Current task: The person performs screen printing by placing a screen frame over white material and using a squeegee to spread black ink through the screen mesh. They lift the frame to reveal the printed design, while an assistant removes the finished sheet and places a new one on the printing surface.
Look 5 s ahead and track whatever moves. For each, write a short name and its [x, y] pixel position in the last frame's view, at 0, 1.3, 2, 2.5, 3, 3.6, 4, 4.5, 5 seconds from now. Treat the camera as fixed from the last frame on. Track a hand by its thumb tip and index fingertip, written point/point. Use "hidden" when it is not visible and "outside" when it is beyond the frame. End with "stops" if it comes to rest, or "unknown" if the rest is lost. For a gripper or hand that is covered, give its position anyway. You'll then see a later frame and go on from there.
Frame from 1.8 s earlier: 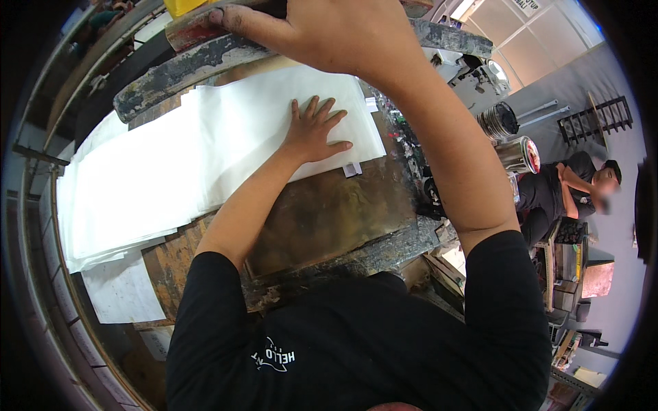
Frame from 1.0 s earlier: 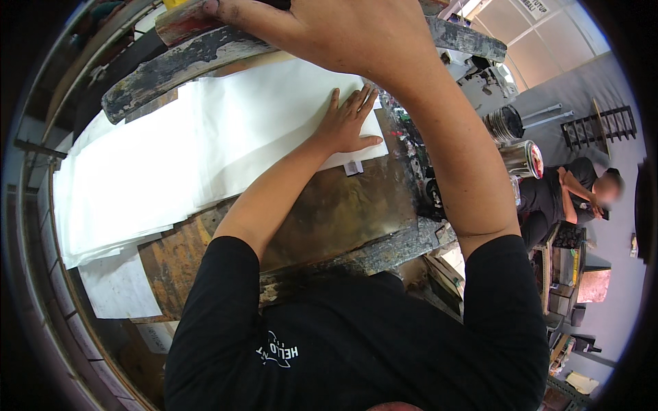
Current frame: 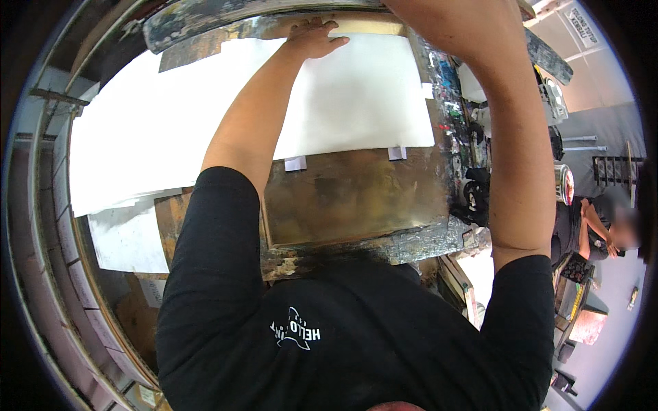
ink-stained screen printing frame: [329, 3] [344, 4] [354, 86] [347, 85] [350, 93] [365, 24] outside outside outside
wooden squeegee: hidden outside [362, 165] [339, 34] [353, 73] outside outside outside outside
white fabric sheet: [329, 95] [329, 93] [239, 100] [239, 100] [239, 100] [239, 100] [334, 74] [177, 104] [177, 104]
white fabric sheet: hidden hidden hidden hidden hidden hidden [354, 134] [351, 92] [337, 93]
left hand: [346, 41]/[337, 21] [280, 159]/[280, 132] [305, 194]/[260, 153] [306, 205]/[256, 162] [298, 197]/[253, 159] [314, 162]/[269, 123] [315, 98]/[276, 84] [341, 143]/[341, 113] [384, 125]/[379, 105]
right hand: outside outside [347, 181]/[347, 159] [317, 42]/[325, 32] [327, 86]/[340, 73] outside outside outside outside

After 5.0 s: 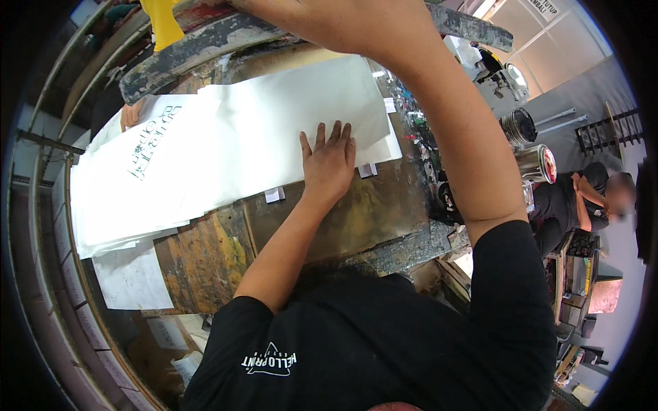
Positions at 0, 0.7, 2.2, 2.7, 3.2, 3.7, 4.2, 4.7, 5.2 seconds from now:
ink-stained screen printing frame: [283, 29] [288, 39] [305, 114] [267, 84] [260, 68] [275, 66] [277, 53] [271, 38] [256, 37]
wooden squeegee: [206, 12] hidden [324, 150] [291, 38] [288, 22] [288, 22] [277, 13] [222, 25] [296, 124]
white fabric sheet: [303, 123] [298, 129] [209, 148] [209, 148] [282, 137] [169, 154] [150, 154] [150, 154] hidden
white fabric sheet: hidden hidden hidden hidden hidden [277, 151] [297, 125] [300, 120] [297, 125]
left hand: [352, 146]/[345, 128] [340, 142]/[313, 113] [278, 219]/[230, 196] [297, 193]/[248, 171] [310, 176]/[258, 151] [184, 162]/[165, 153] [346, 154]/[334, 132] [360, 155]/[351, 132] [342, 147]/[321, 122]
right hand: outside/[307, 3] outside [302, 166]/[312, 144] [246, 50]/[286, 25] [242, 32]/[292, 10] [244, 25]/[306, 20] [220, 18]/[301, 13] outside/[292, 4] outside/[294, 1]

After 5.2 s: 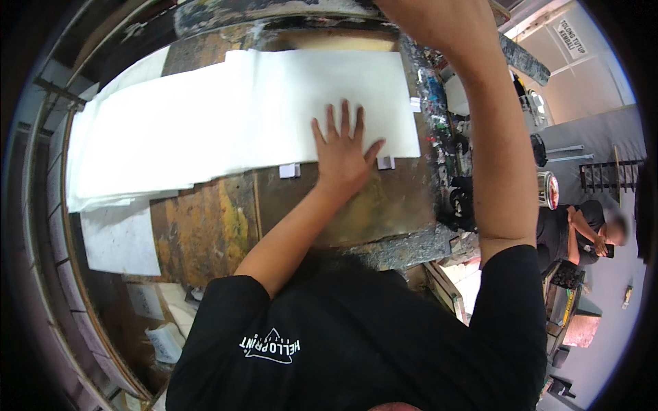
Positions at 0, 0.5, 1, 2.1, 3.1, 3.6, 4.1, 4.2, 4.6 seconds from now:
ink-stained screen printing frame: [334, 6] [345, 100] [343, 102] [355, 67] [353, 22] [359, 15] [351, 7] [341, 10] [351, 83]
wooden squeegee: [340, 101] [354, 163] [338, 57] [393, 47] outside outside [373, 58] [373, 71] [372, 113]
white fabric sheet: [327, 106] [242, 108] [242, 108] [242, 108] [242, 108] [242, 108] [242, 108] hidden hidden
white fabric sheet: hidden hidden hidden hidden [330, 102] [328, 104] [327, 109] [323, 107] [237, 109]
left hand: [368, 135]/[352, 107] [295, 197]/[259, 160] [295, 210]/[255, 167] [301, 151]/[248, 117] [366, 144]/[360, 117] [375, 138]/[369, 118] [384, 151]/[378, 124] [382, 149]/[373, 121] [292, 161]/[248, 118]
right hand: outside [340, 175]/[338, 155] [318, 65]/[324, 54] [353, 44]/[383, 34] outside outside outside outside [346, 126]/[354, 98]

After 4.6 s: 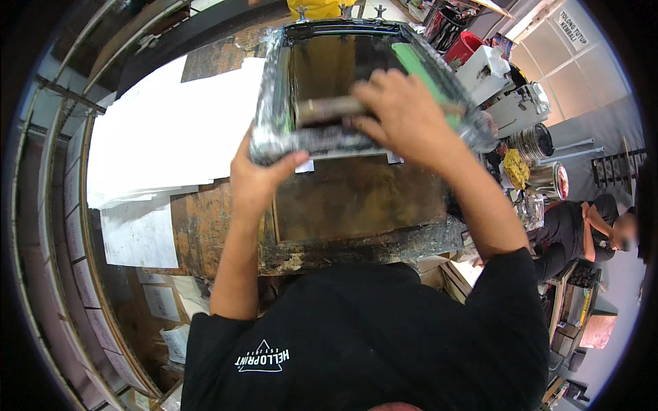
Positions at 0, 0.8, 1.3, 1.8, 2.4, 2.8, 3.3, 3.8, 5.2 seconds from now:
ink-stained screen printing frame: [355, 82] [352, 101] [356, 96] [345, 59] [342, 31] [351, 26] [348, 12] [339, 15] [354, 102]
wooden squeegee: [375, 108] [341, 48] [367, 129] [373, 31] outside outside outside hidden [349, 68]
white fabric sheet: [249, 113] [249, 113] [249, 113] [249, 113] [267, 106] [203, 101] [203, 101] hidden hidden
white fabric sheet: hidden hidden hidden hidden [376, 99] [343, 103] [343, 100] [334, 105] [256, 111]
left hand: [304, 155]/[262, 119] [310, 206]/[268, 165] [303, 190]/[268, 160] [319, 162]/[277, 131] [217, 138]/[198, 121] [379, 143]/[373, 118] [387, 146]/[382, 122] [391, 141]/[381, 116] [310, 202]/[268, 163]
right hand: [352, 121]/[358, 95] [320, 55]/[324, 46] [343, 135]/[353, 118] [336, 39]/[359, 18] outside/[378, 6] outside/[372, 0] outside outside [326, 76]/[334, 66]

